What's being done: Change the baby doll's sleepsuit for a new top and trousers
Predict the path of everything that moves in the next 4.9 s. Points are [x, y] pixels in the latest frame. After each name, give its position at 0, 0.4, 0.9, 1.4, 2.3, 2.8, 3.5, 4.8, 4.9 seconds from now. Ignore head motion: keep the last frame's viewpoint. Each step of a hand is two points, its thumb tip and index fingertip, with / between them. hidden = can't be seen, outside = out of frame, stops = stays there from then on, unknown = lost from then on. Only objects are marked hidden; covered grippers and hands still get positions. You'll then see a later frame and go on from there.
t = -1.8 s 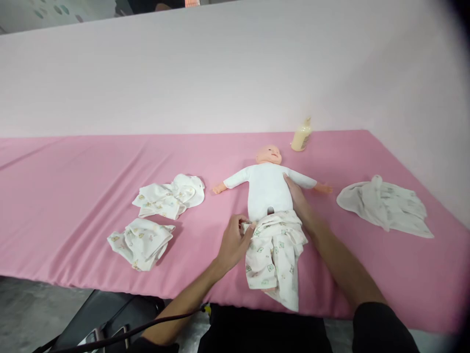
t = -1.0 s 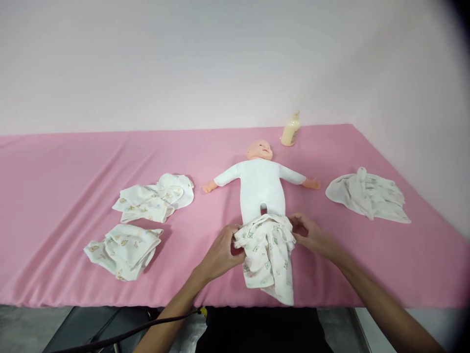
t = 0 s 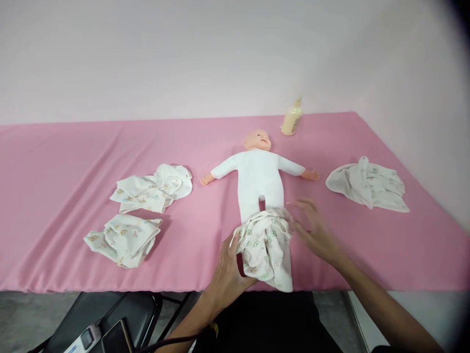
white baby trousers with green print: [262, 253] [260, 259] [262, 260] [267, 256] [263, 262] [265, 273] [262, 274] [253, 237] [259, 231]
right hand: [289, 220]/[285, 207] [259, 245]/[260, 248] [272, 270]/[265, 257] [292, 251]/[282, 223] [277, 270]/[285, 249] [277, 276]/[282, 273] [276, 273]/[277, 260] [333, 218]/[325, 223] [333, 209]/[327, 211]

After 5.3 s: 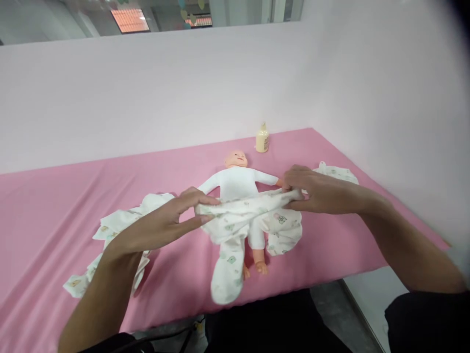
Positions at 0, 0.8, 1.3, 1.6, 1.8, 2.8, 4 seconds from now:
white baby trousers with green print: [246, 221] [255, 179] [271, 177] [285, 215] [268, 219] [342, 231] [343, 234]
white baby top with yellow print: [131, 218] [131, 218] [131, 218] [131, 218] [131, 218] [131, 218] [143, 218]
left hand: [203, 222]/[218, 206] [251, 149]/[250, 124] [269, 208]/[249, 148] [280, 218]/[279, 219] [269, 208]/[266, 196] [268, 213]/[268, 202] [149, 214]/[123, 216]
right hand: [286, 207]/[292, 200] [245, 189]/[260, 152] [292, 138]/[300, 126] [301, 156]/[305, 150] [302, 192]/[297, 181] [358, 230]/[386, 232] unknown

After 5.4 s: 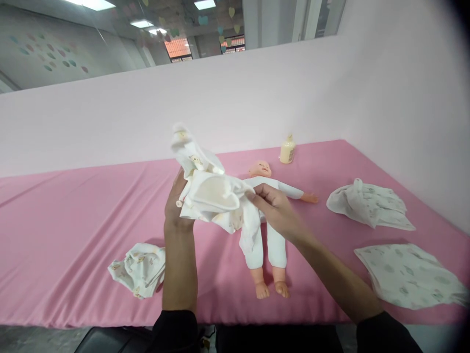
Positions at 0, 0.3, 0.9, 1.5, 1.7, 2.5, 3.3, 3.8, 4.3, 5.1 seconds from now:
white baby top with yellow print: [214, 193] [226, 202] [233, 250] [240, 230] [250, 228] [255, 222] [248, 240] [241, 275] [210, 228] [206, 215]
left hand: [195, 168]/[204, 176] [195, 173]/[213, 184] [192, 194]/[195, 197] [208, 210]/[214, 196] [246, 223]/[253, 192] [231, 209]/[232, 198] [195, 225]/[188, 230] unknown
right hand: [249, 193]/[251, 203] [281, 163]/[281, 176] [245, 241]/[238, 218] [261, 195]/[255, 194] [257, 200]/[248, 198] [278, 189]/[291, 194] [298, 238]/[309, 233] [334, 280]/[346, 280] [237, 183]/[251, 190] unknown

